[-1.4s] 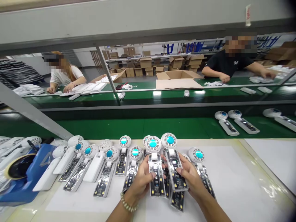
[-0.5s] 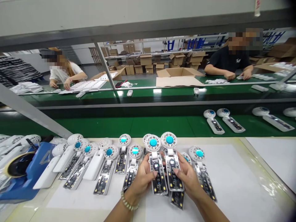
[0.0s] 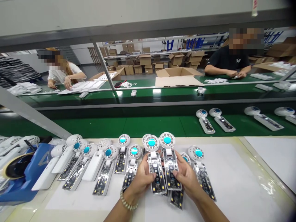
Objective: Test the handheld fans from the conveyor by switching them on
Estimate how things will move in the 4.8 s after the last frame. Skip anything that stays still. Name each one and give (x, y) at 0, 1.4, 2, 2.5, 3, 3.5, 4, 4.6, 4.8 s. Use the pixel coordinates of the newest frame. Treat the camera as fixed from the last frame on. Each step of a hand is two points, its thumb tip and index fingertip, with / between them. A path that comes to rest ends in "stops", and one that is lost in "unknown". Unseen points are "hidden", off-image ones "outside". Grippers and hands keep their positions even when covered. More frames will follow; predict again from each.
white handheld fan with blue hub: (155, 165) (155, 165) (224, 179) (215, 167) stops
white handheld fan with blue hub: (171, 162) (171, 163) (208, 171) (238, 178) stops
white handheld fan with blue hub: (205, 121) (205, 121) (205, 121) (170, 114) (164, 122) (152, 151) (155, 156) (157, 158) (158, 158)
white handheld fan with blue hub: (222, 120) (222, 120) (222, 120) (222, 120) (183, 115) (172, 143) (170, 146) (170, 149) (171, 149)
left hand: (159, 175)/(158, 152) (159, 174)/(157, 153) (232, 153)/(219, 147) (182, 124)/(178, 120) (169, 126)/(166, 125) (159, 155)/(156, 144) (159, 163)/(158, 148) (161, 164)/(159, 148) (161, 164)/(160, 148)

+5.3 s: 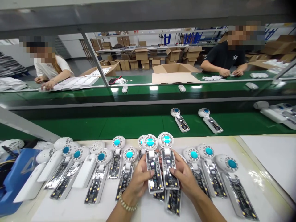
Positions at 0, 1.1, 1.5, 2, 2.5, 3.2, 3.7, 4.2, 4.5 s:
white handheld fan with blue hub: (154, 165) (153, 166) (153, 167) (226, 212) (252, 199) (256, 187) stops
white handheld fan with blue hub: (169, 162) (169, 167) (172, 172) hidden outside (284, 188) stops
white handheld fan with blue hub: (180, 120) (180, 120) (180, 120) (180, 120) (180, 120) (136, 123) (150, 156) (149, 167) (152, 167)
white handheld fan with blue hub: (210, 120) (210, 120) (210, 120) (210, 120) (210, 120) (163, 125) (187, 165) (173, 164) (173, 163)
left hand: (157, 171)/(155, 151) (157, 174)/(155, 152) (156, 174)/(156, 152) (216, 168)/(221, 179) (264, 166)/(253, 151) (143, 123)/(142, 125) (154, 159)/(150, 146) (153, 172)/(154, 154) (155, 172)/(156, 156)
right hand: (171, 167)/(167, 148) (172, 171)/(167, 149) (172, 171)/(168, 149) (248, 171)/(216, 164) (258, 160)/(255, 164) (156, 124)/(157, 124) (179, 160)/(176, 144) (176, 165)/(172, 148) (176, 167)/(172, 149)

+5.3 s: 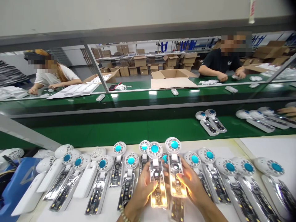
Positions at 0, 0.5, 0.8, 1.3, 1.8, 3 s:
white handheld fan with blue hub: (157, 176) (158, 177) (159, 176) (159, 176) (160, 176) (155, 182)
white handheld fan with blue hub: (176, 168) (176, 170) (176, 170) (176, 170) (176, 170) (201, 194)
left hand: (160, 182)/(159, 162) (160, 182)/(159, 163) (161, 184)/(158, 161) (162, 186)/(158, 161) (163, 186)/(158, 161) (159, 170)/(147, 154)
right hand: (178, 172)/(174, 155) (178, 173)/(174, 154) (180, 176)/(174, 155) (179, 178)/(174, 155) (180, 179)/(175, 155) (195, 178)/(193, 168)

